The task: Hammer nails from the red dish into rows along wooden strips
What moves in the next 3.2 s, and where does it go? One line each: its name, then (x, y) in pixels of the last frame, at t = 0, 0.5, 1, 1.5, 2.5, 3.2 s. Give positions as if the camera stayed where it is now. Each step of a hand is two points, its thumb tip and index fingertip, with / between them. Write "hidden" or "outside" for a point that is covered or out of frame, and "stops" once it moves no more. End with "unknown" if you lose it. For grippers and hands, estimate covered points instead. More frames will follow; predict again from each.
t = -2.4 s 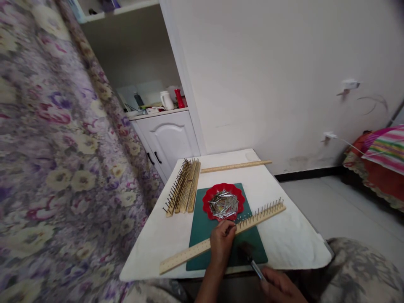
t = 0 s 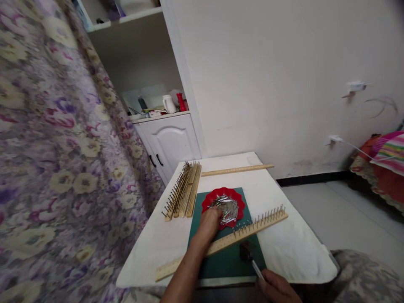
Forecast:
hammer with metal handle: hidden hidden (256, 272) (255, 274) (256, 273) (239, 247)
metal nail: hidden hidden (225, 220) (226, 230) (230, 232) (229, 236)
left hand: (220, 218)/(223, 220) (223, 220)/(224, 224) (226, 222)/(227, 222) (227, 232)/(227, 234) (229, 233)/(231, 235) (228, 235)/(231, 238)

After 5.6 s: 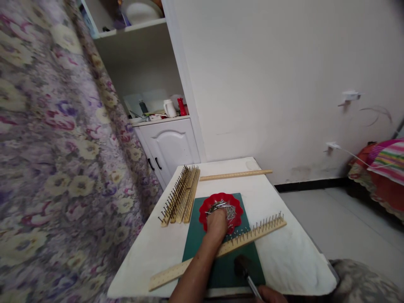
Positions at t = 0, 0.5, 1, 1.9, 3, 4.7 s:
hammer with metal handle: hidden hidden hidden (254, 291) (239, 259) hidden
left hand: (223, 221)/(224, 220) (219, 224)/(220, 227) (218, 247)/(222, 250) (225, 248)/(229, 253) (225, 248)/(227, 254) (217, 225)/(218, 227)

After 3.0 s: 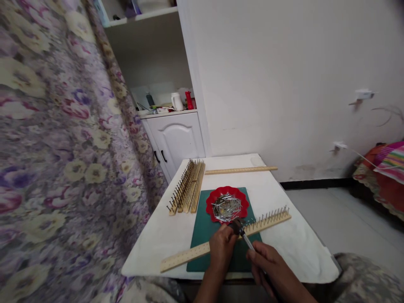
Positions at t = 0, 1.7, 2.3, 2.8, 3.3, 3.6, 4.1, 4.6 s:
hammer with metal handle: (249, 243) hidden hidden (256, 268) (257, 269) (257, 269) (256, 269) hidden
metal nail: hidden hidden (220, 203) (228, 233) (227, 233) (229, 228) stops
left hand: (233, 235)/(235, 240) (224, 214)/(225, 216) (223, 212)/(225, 214) (221, 235)/(225, 238) (224, 235)/(227, 241) (227, 229)/(230, 233) (231, 230)/(232, 229) (230, 231)/(232, 235)

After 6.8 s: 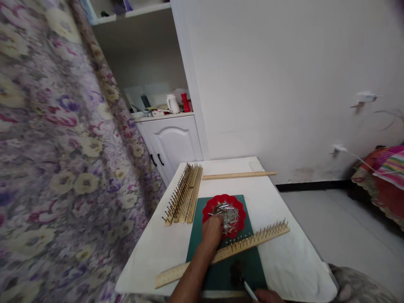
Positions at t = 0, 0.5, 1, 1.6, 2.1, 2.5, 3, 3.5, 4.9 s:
hammer with metal handle: hidden hidden (251, 292) (254, 293) (255, 293) (254, 294) (255, 276) (242, 265) hidden
left hand: (220, 228)/(222, 227) (221, 223)/(224, 226) (220, 246)/(224, 250) (222, 255)/(224, 260) (224, 253)/(226, 259) (227, 251)/(229, 256) (228, 250)/(230, 256) (226, 252)/(228, 259) (218, 227)/(219, 228)

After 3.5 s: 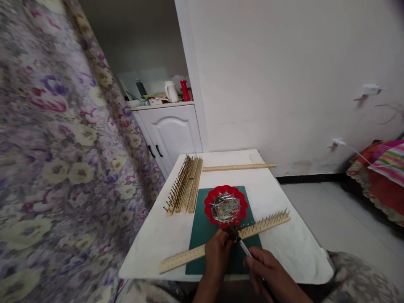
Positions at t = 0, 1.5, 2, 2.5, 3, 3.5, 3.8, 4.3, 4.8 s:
hammer with metal handle: (246, 251) hidden hidden (251, 274) (252, 274) (252, 274) (252, 274) (250, 266) (237, 247)
left hand: (229, 239)/(231, 245) (220, 216)/(221, 217) (221, 213)/(222, 214) (218, 234)/(221, 237) (219, 240)/(222, 245) (222, 236)/(224, 242) stops

